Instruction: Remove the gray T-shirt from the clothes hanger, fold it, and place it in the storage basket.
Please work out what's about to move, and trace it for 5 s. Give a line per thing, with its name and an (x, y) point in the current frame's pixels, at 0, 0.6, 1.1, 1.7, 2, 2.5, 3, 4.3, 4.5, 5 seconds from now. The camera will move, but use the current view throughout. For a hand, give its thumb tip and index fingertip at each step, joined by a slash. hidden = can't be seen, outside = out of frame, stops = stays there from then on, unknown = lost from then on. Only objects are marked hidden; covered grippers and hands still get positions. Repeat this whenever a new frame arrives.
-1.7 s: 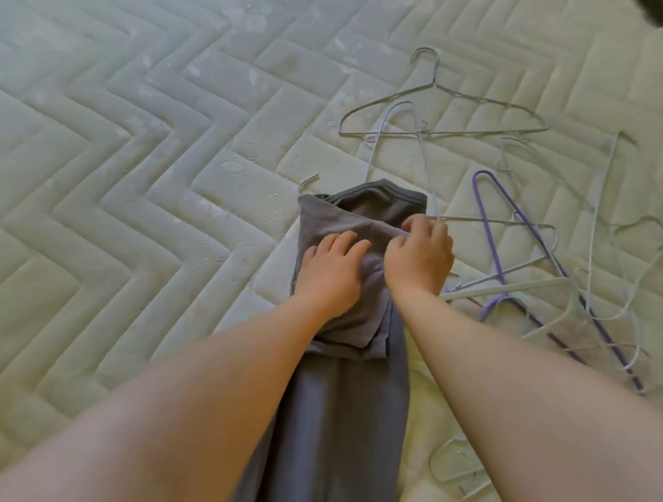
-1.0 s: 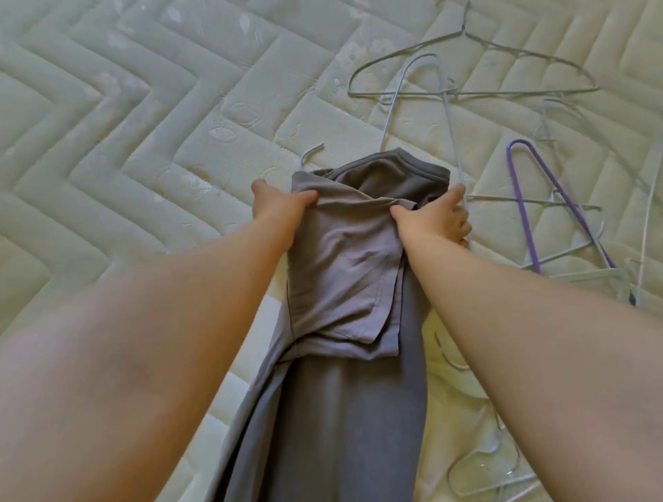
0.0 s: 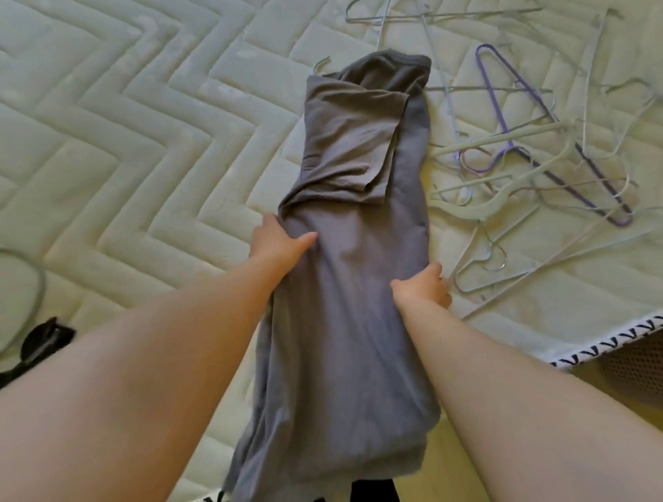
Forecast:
gray T-shirt: (347, 269) (352, 288) (370, 275) (381, 165) (368, 143) (366, 157) (370, 192) (471, 97) (652, 49) hidden
left hand: (309, 233)/(277, 223) (294, 417)/(277, 397) (287, 364)/(283, 344) (316, 87)/(328, 105) (322, 17)/(315, 62) (343, 148)/(290, 158) (346, 213)/(310, 223) outside/(325, 58) outside unknown
right hand: (397, 281)/(425, 271) (398, 401)/(415, 393) (446, 384)/(444, 349) (480, 137)/(480, 122) (455, 56)/(474, 63) (394, 146)/(416, 169) (408, 206)/(437, 223) outside/(613, 69) outside unknown

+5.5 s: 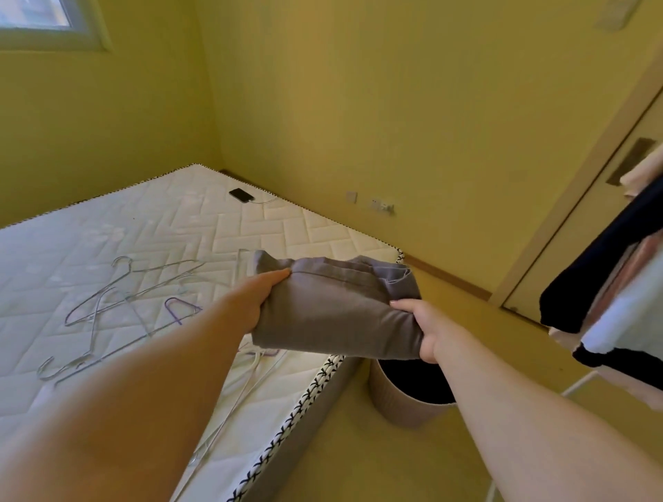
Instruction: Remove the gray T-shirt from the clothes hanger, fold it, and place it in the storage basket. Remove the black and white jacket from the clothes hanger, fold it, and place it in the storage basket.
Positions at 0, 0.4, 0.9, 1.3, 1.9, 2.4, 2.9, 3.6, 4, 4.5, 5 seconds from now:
gray T-shirt: (337, 308) (392, 309) (432, 273) (452, 296) (427, 368) (440, 374) (439, 362) (436, 370) (444, 356) stops
left hand: (295, 267)/(291, 284) (356, 275)/(351, 287) (413, 245)/(408, 251) (434, 268)/(424, 272) (412, 337)/(409, 339) (454, 346)/(457, 347) (444, 352)/(443, 339) (440, 366)/(438, 348) (453, 330)/(450, 317) (479, 277)/(478, 259) (617, 175)/(632, 153)
right hand: (385, 306)/(378, 316) (433, 315)/(432, 323) (467, 275)/(461, 285) (478, 294)/(474, 303) (451, 372)/(455, 380) (444, 393)/(433, 397) (445, 348)/(447, 339) (439, 362)/(446, 353) (461, 343)/(470, 346) (490, 298)/(503, 300) (633, 216)/(652, 220)

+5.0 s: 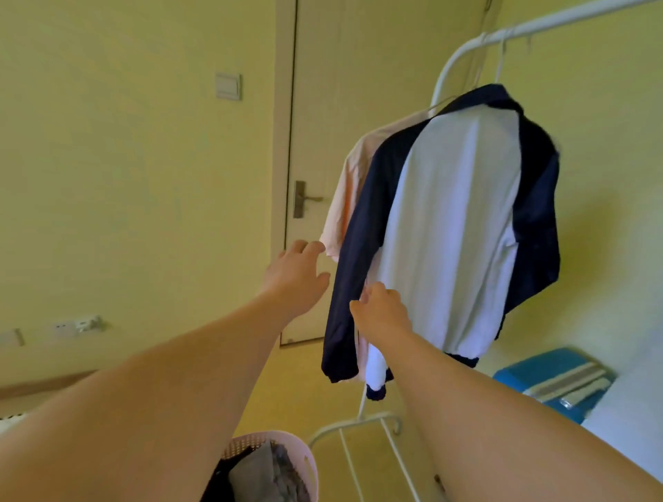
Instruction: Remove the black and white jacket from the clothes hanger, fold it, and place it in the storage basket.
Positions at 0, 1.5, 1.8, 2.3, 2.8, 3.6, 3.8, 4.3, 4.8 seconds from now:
black and white jacket: (451, 228) (449, 201) (455, 197) (440, 211) (282, 329) hidden hidden hidden hidden
white clothes hanger: (499, 75) (499, 75) (498, 69) (464, 38) (304, 78) hidden hidden hidden hidden
left hand: (326, 266)/(323, 237) (457, 111)/(449, 103) (458, 98)/(449, 110) (420, 74)/(412, 86) (217, 121)/(216, 133) unknown
right hand: (356, 297)/(366, 289) (485, 92)/(493, 82) (497, 97)/(504, 84) (520, 77)/(531, 63) (315, 142)/(309, 109) unknown

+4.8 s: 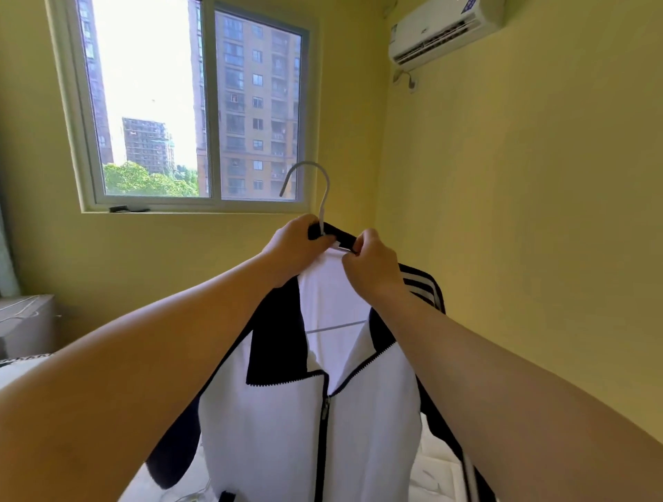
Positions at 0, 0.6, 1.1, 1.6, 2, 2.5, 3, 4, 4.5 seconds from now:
black and white jacket: (316, 388) (271, 376) (254, 381) (243, 381) (246, 385) (226, 424) (243, 430) (281, 443) outside
white clothes hanger: (326, 264) (274, 257) (261, 255) (234, 269) (230, 248) (273, 317) (318, 340) (378, 396) (381, 453)
left hand: (335, 232)/(328, 236) (269, 216)/(264, 231) (250, 218)/(241, 227) (185, 219)/(185, 235) (169, 251)/(166, 248) (235, 264)/(213, 269) (285, 310)/(291, 305) (295, 354)/(292, 355) (306, 431)/(302, 437)
right hand: (354, 254)/(354, 247) (362, 251)/(360, 269) (360, 271)/(367, 283) (322, 267)/(314, 266) (330, 294)/(331, 286) (341, 321)/(339, 334) (287, 306)/(288, 290) (394, 356)/(397, 365) unknown

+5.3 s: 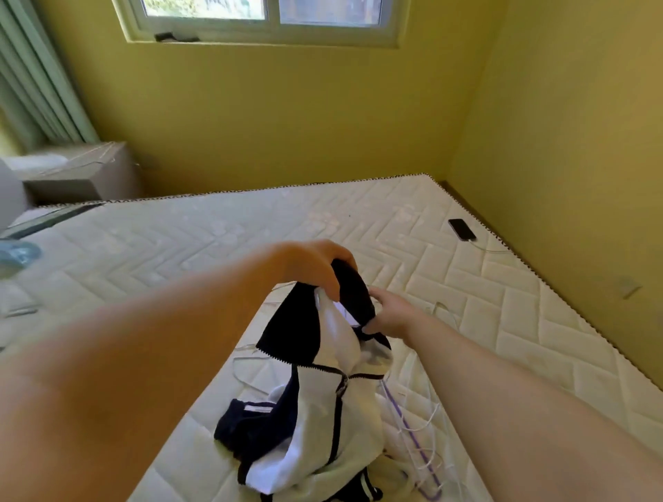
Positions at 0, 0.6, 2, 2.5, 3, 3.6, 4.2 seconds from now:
black and white jacket: (316, 398) (146, 454) outside hidden (205, 496) (268, 428) (252, 454)
left hand: (335, 295)/(355, 281) (16, 155)/(69, 161) unknown
right hand: (365, 334)/(358, 296) (302, 248)/(315, 234) unknown

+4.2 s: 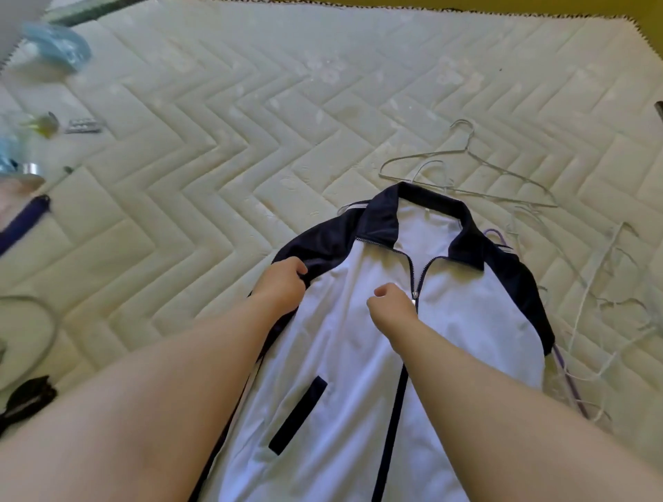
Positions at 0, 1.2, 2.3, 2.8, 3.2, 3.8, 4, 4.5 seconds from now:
black and white jacket: (388, 367) (372, 407) (346, 450) (334, 430) (319, 434) (335, 449) (365, 442) (474, 407)
left hand: (291, 273)/(302, 264) (141, 294)/(144, 313) outside outside outside outside (114, 55)/(101, 8) (511, 267)/(538, 259)
right hand: (376, 298)/(377, 286) (230, 372)/(249, 346) (251, 282)/(254, 281) (261, 257)/(262, 256) (253, 255)/(260, 254) (282, 261)/(287, 262) (343, 272)/(336, 270) (567, 361)/(556, 352)

